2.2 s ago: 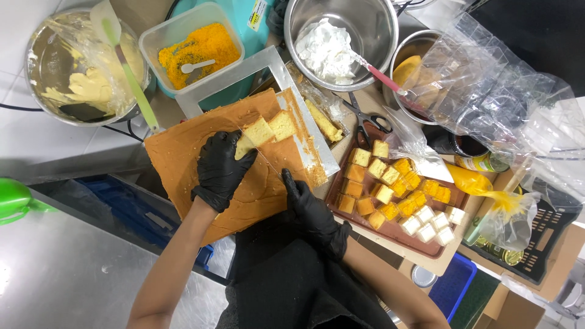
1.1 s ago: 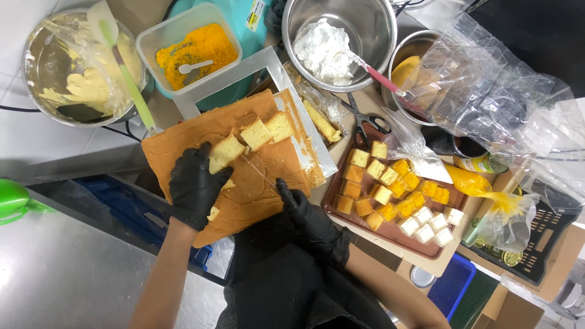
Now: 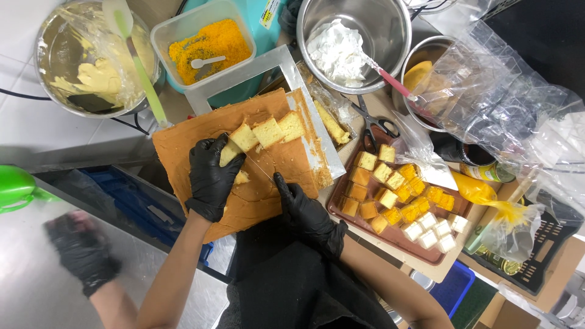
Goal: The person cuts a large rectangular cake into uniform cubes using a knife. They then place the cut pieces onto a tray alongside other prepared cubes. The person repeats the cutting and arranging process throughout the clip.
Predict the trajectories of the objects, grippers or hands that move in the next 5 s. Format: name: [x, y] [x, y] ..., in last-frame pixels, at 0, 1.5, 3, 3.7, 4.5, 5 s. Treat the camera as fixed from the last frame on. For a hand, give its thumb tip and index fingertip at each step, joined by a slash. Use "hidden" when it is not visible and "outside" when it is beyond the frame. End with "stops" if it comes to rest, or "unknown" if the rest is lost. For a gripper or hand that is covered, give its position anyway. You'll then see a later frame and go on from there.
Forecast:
knife with wooden handle: [271, 177] [273, 174] [278, 174] [290, 166] [303, 157] [303, 157]
yellow cake cube: [229, 154] [230, 147] hidden [328, 172] [403, 200] [400, 201]
left hand: [244, 154]/[226, 137] [240, 158]/[222, 134] [247, 157]/[225, 119] [323, 189]/[321, 153] [389, 199]/[388, 190] [396, 197]/[392, 189]
right hand: [288, 202]/[274, 175] [286, 205]/[285, 184] [297, 196]/[292, 183] [327, 191]/[323, 177] [409, 203]/[414, 202] [406, 204]/[407, 204]

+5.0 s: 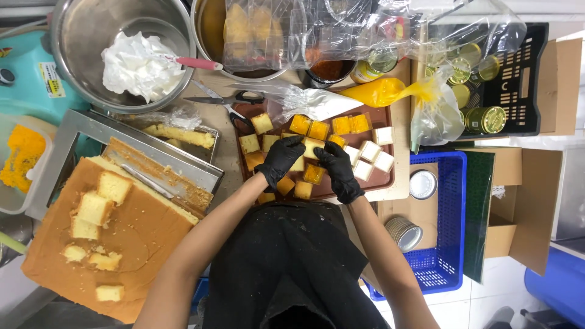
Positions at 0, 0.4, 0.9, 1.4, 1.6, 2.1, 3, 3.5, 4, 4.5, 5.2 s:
yellow cake cube: [313, 147] [309, 146] [308, 147] [308, 146] [307, 148] [307, 146] [308, 147] [300, 144] stops
yellow cake cube: [93, 208] [93, 208] [93, 208] [93, 208] [93, 208] [93, 208] [93, 208] [93, 208] [93, 208] [93, 208] [199, 193]
left hand: [306, 146]/[303, 140] [308, 148]/[302, 133] [306, 147]/[300, 130] [306, 148]/[306, 131] [308, 153]/[307, 132] [306, 152]/[307, 131] [309, 144]/[304, 135] [274, 132]/[273, 120] [55, 239]/[22, 224] [101, 254]/[52, 227] [213, 201]/[188, 172]
right hand: [312, 149]/[323, 143] [310, 147]/[320, 140] [308, 148]/[319, 142] [307, 150]/[315, 140] [309, 154]/[318, 140] [307, 153]/[315, 138] [307, 150]/[312, 139] [304, 156]/[306, 148] [314, 160]/[313, 151] [308, 164]/[312, 156] [338, 167]/[339, 150]

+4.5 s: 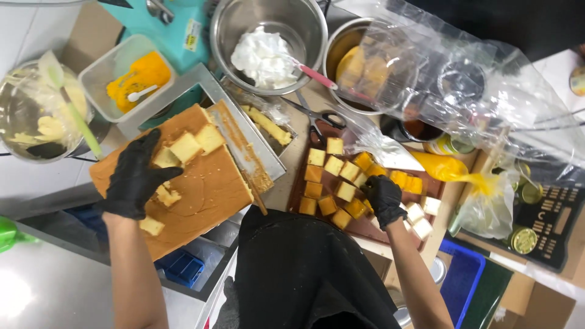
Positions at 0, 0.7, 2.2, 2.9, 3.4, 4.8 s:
yellow cake cube: [186, 147] [286, 162] [356, 203] [361, 201] [362, 202] hidden
left hand: [180, 173]/[157, 133] [296, 174]/[290, 141] [353, 202]/[358, 192] [361, 186]/[372, 182] [357, 203]/[352, 197] [357, 185]/[346, 185]
right hand: [361, 188]/[367, 184] [397, 200]/[403, 187] [358, 208]/[368, 199] [356, 204]/[362, 194] [371, 201]/[374, 195] [366, 213]/[375, 206]

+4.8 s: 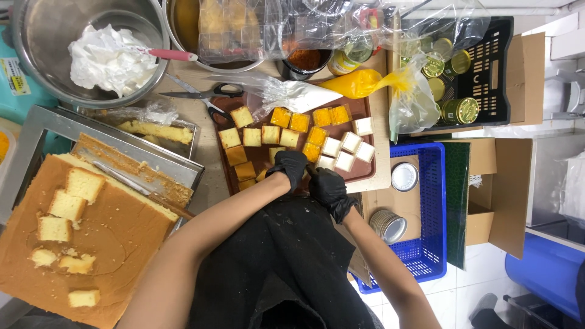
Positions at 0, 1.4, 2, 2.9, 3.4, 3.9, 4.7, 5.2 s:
yellow cake cube: [68, 206] [68, 206] [195, 167] [314, 155] [313, 155] [313, 156] [316, 157] [318, 158]
yellow cake cube: [84, 185] [84, 185] [84, 185] [84, 185] [84, 185] [84, 185] [84, 185] [111, 186]
left hand: [292, 151]/[281, 157] [93, 237]/[40, 211] [199, 195]/[186, 158] [316, 159]/[319, 142] [313, 153]/[312, 141] [308, 144]/[308, 134] [58, 195]/[20, 180] [131, 191]/[101, 170]
right hand: [309, 175]/[314, 164] [298, 181]/[296, 176] [328, 162]/[328, 160] [315, 163]/[323, 147] [313, 159]/[318, 149] [309, 157]/[315, 147] [318, 164]/[316, 157] [322, 151]/[324, 148]

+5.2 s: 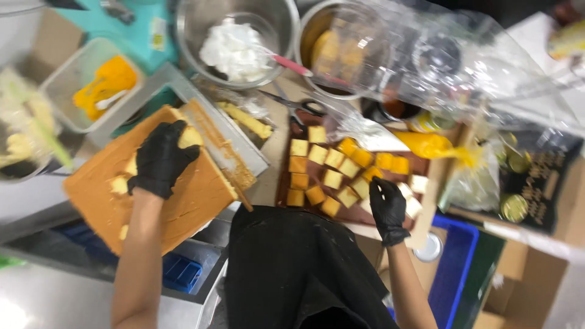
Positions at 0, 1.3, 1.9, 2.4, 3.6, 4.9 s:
yellow cake cube: [189, 138] [372, 175] [374, 176] [372, 178] [372, 176] hidden
yellow cake cube: [133, 165] [133, 165] [133, 165] [133, 165] [144, 165] [371, 164]
left hand: [201, 149]/[187, 122] [366, 183]/[371, 164] [368, 176]/[374, 162] [371, 168]/[365, 164] [162, 175]/[140, 135] [364, 174]/[378, 152]
right hand: [372, 182]/[375, 180] [371, 182]/[382, 177] [374, 179]/[383, 173] [373, 177]/[380, 172] [373, 184]/[376, 178] [381, 177]/[392, 162]

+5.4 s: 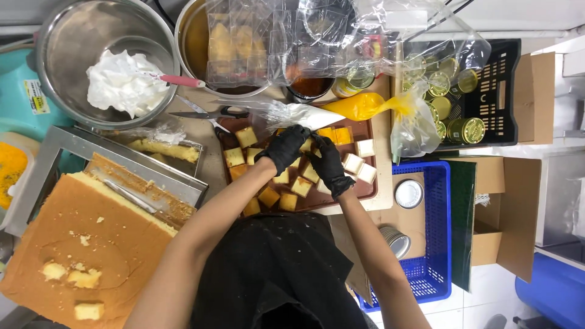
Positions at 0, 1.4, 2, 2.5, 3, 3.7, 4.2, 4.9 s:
knife with wooden handle: [148, 207] [148, 207] [148, 207] [163, 223] [171, 205] [129, 210] [128, 209] [122, 204]
yellow cake cube: [306, 144] [307, 145] [282, 154] [251, 164] stops
small rounded cake scrap: [54, 271] [54, 271] [41, 280] [30, 288] [74, 315] [82, 291] stops
ragged cake scrap: [84, 278] [84, 278] [81, 283] [78, 287] [87, 292] [98, 299] stops
left hand: [304, 151]/[309, 130] [294, 132]/[290, 132] [46, 203]/[24, 199] [104, 285]/[30, 280] [87, 302]/[60, 281] [88, 200]/[82, 190] [83, 200]/[83, 193] [89, 199]/[85, 189]
right hand: [304, 151]/[310, 134] [305, 152]/[310, 138] [283, 158]/[281, 149] [173, 227]/[181, 215] [189, 226]/[178, 198] [159, 230]/[147, 212] [155, 230]/[149, 211] [148, 229]/[148, 212]

